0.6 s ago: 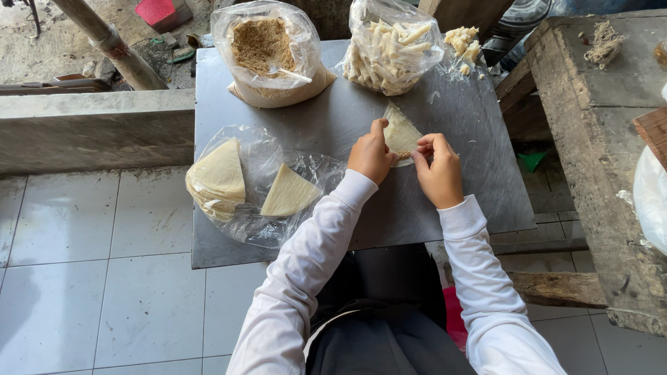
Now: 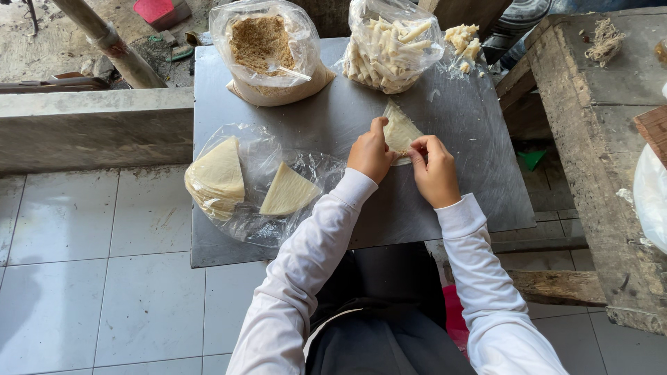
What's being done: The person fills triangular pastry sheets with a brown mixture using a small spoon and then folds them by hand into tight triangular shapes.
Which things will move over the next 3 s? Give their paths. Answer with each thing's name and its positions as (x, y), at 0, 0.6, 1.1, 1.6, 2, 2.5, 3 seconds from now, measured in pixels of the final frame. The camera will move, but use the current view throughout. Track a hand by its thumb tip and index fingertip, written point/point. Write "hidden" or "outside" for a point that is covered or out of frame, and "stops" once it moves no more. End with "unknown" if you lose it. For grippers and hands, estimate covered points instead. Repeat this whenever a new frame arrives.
left hand: (395, 152)/(385, 121) (392, 151)/(388, 120) (393, 154)/(401, 132) (393, 155)/(399, 137) (395, 151)/(397, 136) (386, 152)/(398, 140) (393, 146)/(389, 128)
right hand: (410, 149)/(416, 146) (404, 160)/(400, 152) (402, 171)/(401, 158) (401, 169)/(402, 158) (407, 154)/(403, 150) (401, 155)/(405, 148) (404, 149)/(410, 143)

